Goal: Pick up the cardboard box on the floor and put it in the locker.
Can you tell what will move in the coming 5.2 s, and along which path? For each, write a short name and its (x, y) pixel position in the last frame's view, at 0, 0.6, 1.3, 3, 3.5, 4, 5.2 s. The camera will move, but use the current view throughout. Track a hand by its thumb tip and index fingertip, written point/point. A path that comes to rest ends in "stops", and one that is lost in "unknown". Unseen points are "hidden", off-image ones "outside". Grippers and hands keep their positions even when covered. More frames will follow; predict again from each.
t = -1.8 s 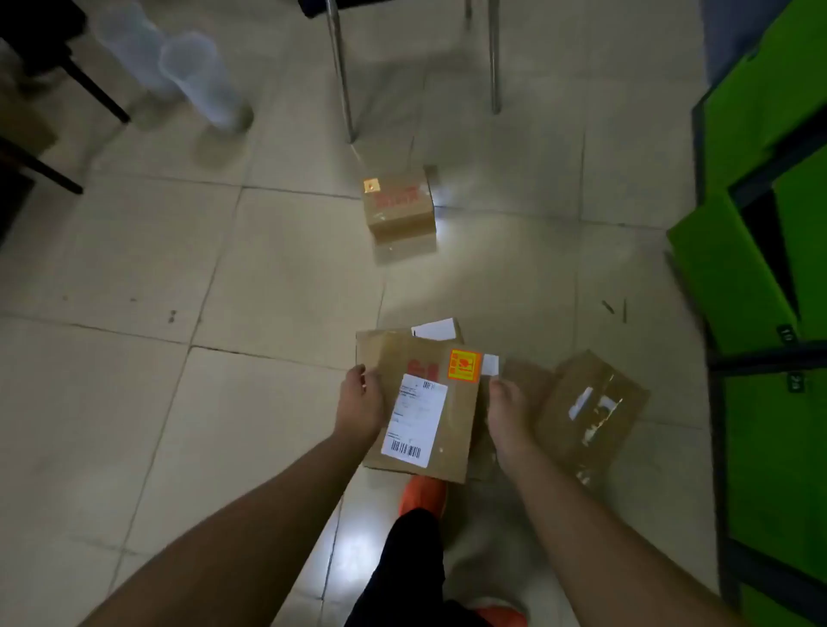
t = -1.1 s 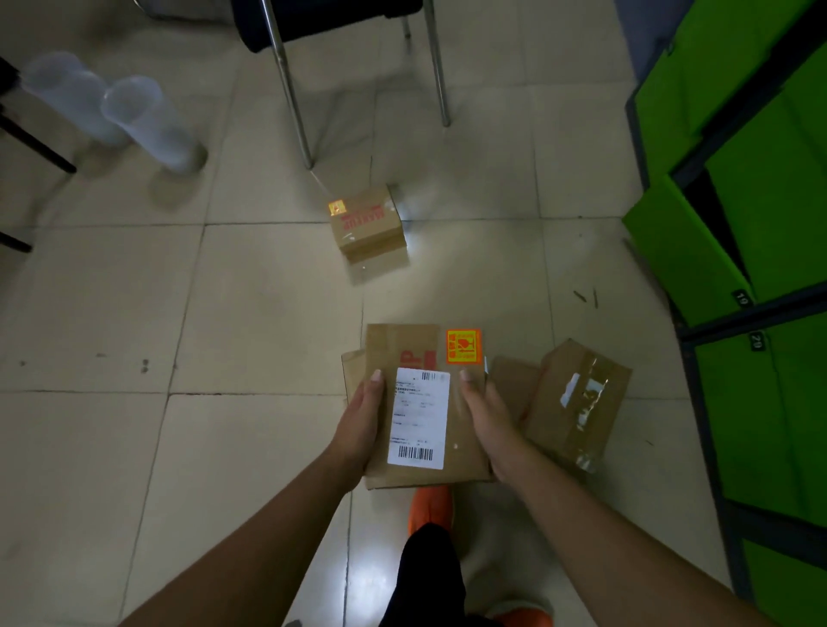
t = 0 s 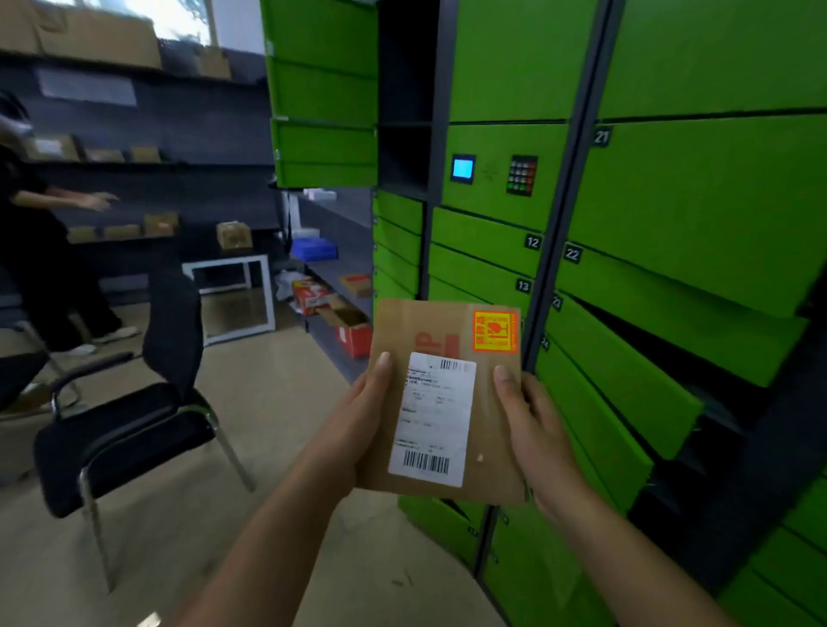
cardboard MAKEUP box with yellow sticker and shipping label: (442, 401) (532, 372) (573, 370) (639, 275) (739, 281) outside outside
left hand: (388, 359)/(411, 375) (476, 345)/(487, 335) (536, 348)/(530, 339) (573, 239)/(560, 240) (647, 234)/(621, 236) outside/(752, 208) outside
right hand: (500, 372)/(483, 382) (595, 359)/(628, 309) (706, 335)/(634, 349) (753, 306)/(730, 334) unknown

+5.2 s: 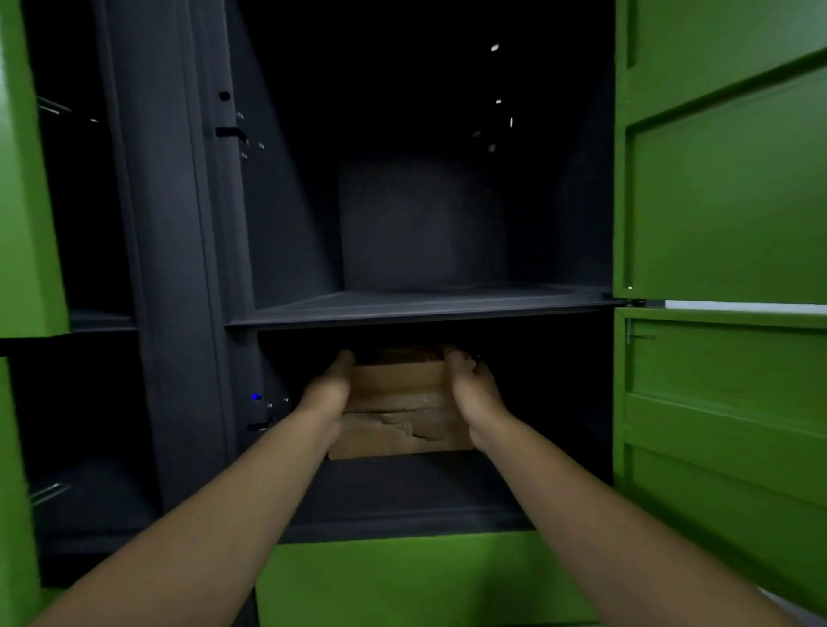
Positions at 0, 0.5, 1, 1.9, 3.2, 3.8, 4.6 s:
cardboard MAKEUP box with yellow sticker and shipping label: (401, 406) (406, 381) (409, 373) (386, 379) stops
left hand: (349, 346)/(357, 368) (354, 361)/(352, 364) (373, 358)/(359, 352) (364, 358)/(361, 358) outside unknown
right hand: (451, 346)/(462, 358) (434, 340)/(436, 358) (425, 333)/(441, 352) (452, 351)/(456, 354) outside unknown

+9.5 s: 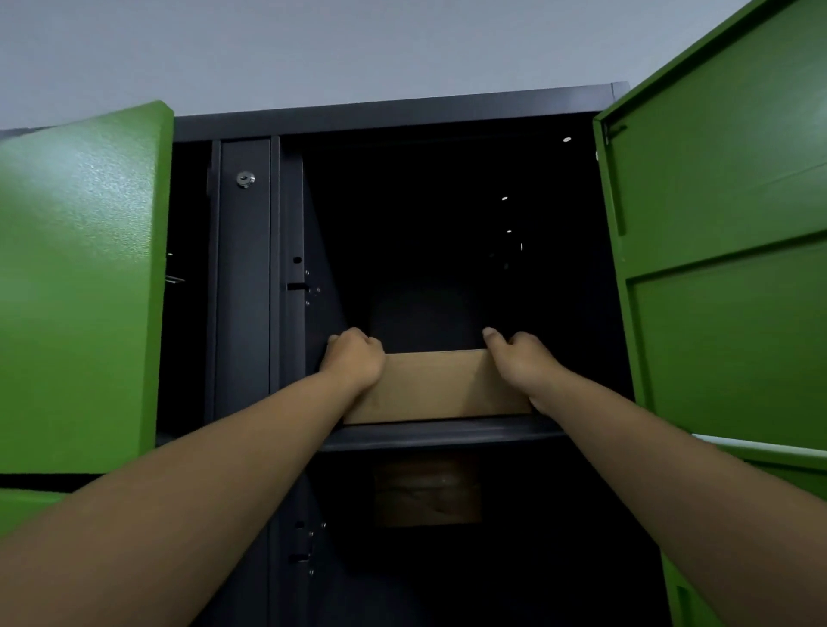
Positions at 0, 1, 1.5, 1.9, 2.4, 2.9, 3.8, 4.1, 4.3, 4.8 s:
flat cardboard box with white shipping label: (437, 385) (435, 380) (431, 380) (433, 381) (411, 387) (411, 387) hidden hidden hidden hidden
left hand: (366, 336)/(364, 345) (384, 374)/(389, 360) (378, 380)/(387, 371) (394, 368)/(386, 349) (309, 373)/(325, 383) outside unknown
right hand: (490, 323)/(506, 342) (475, 367)/(468, 349) (465, 376)/(470, 353) (482, 371)/(483, 361) (468, 364)/(466, 366) outside unknown

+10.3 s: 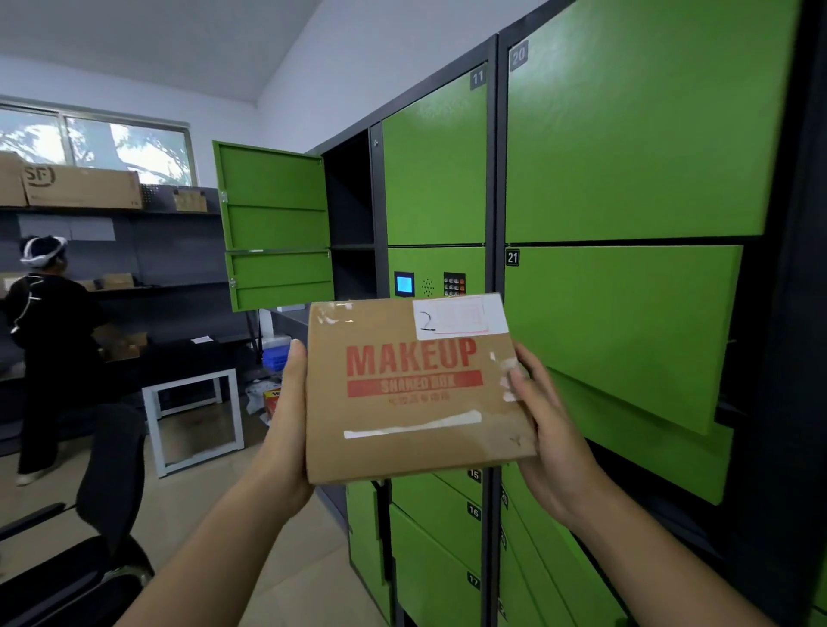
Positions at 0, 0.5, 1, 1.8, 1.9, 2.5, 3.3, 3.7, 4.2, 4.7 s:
cardboard MAKEUP box with torn label remnants: (419, 387) (424, 386) (502, 380) outside outside outside outside outside stops
left hand: (296, 347)/(364, 365) (320, 342)/(371, 353) (387, 338)/(431, 345) outside outside outside outside outside outside (528, 585)/(545, 592)
right hand: (514, 371)/(505, 340) (542, 367)/(491, 363) (660, 375)/(625, 345) outside outside outside outside outside outside (754, 611)/outside

